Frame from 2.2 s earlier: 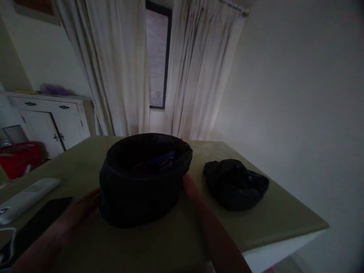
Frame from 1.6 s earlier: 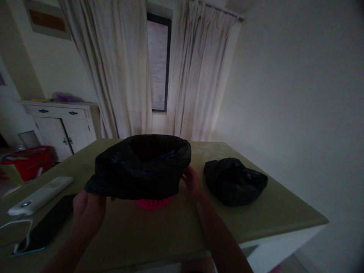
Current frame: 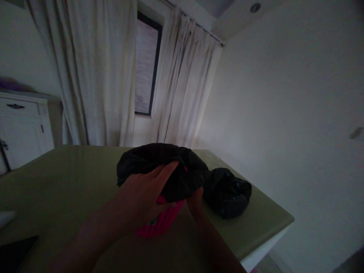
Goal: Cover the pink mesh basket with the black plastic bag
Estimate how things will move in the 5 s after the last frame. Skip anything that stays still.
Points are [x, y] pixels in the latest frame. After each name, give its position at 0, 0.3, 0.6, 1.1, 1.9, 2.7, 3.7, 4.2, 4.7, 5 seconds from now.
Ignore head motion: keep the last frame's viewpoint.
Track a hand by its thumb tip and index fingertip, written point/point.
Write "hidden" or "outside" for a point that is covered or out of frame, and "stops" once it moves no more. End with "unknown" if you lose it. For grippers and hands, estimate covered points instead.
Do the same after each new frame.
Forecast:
black plastic bag: [165, 168] [173, 173] [181, 163] [192, 161] [175, 162] [163, 179] [160, 167] [155, 175] [150, 176] [150, 177]
pink mesh basket: [160, 218] [168, 229] [184, 220] [161, 232] stops
left hand: [170, 196]/[177, 163] [176, 212]/[185, 178] [188, 223]/[189, 174] [166, 178]/[168, 151] [122, 140]/[121, 132] [140, 163]/[135, 128] [153, 158]/[147, 137] [155, 166]/[146, 168] unknown
right hand: [187, 178]/[187, 173] [204, 150]/[205, 146] [182, 114]/[175, 118] [257, 99]/[252, 100] [255, 110]/[257, 105] [145, 156]/[141, 159] [186, 141]/[170, 132] [159, 151]/[156, 131] [148, 161]/[149, 150] [164, 141]/[165, 136]

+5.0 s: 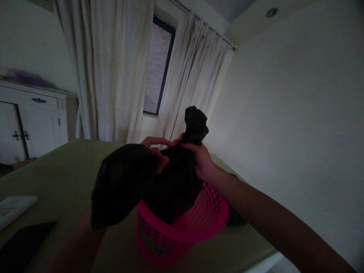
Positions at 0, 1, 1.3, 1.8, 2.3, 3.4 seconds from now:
black plastic bag: [165, 176] [157, 168] [167, 176] [173, 187] [171, 189] [162, 192]
right hand: [180, 142]/[180, 138] [145, 196]/[143, 150] [161, 142]/[162, 147] [164, 172]/[164, 170] [163, 165]/[159, 157] [167, 169]/[153, 171]

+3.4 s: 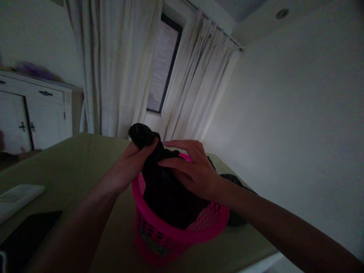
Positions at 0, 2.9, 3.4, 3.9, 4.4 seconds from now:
black plastic bag: [168, 188] [185, 170] [185, 170] hidden hidden
black plastic bag: [236, 218] [251, 149] [241, 162] [231, 176] [198, 154]
pink mesh basket: [177, 231] [183, 192] [162, 210] stops
left hand: [165, 138]/[160, 147] [184, 217]/[188, 200] [163, 159]/[159, 151] [151, 147]/[155, 148] [155, 155]/[156, 144]
right hand: [173, 166]/[159, 167] [276, 113]/[268, 119] unknown

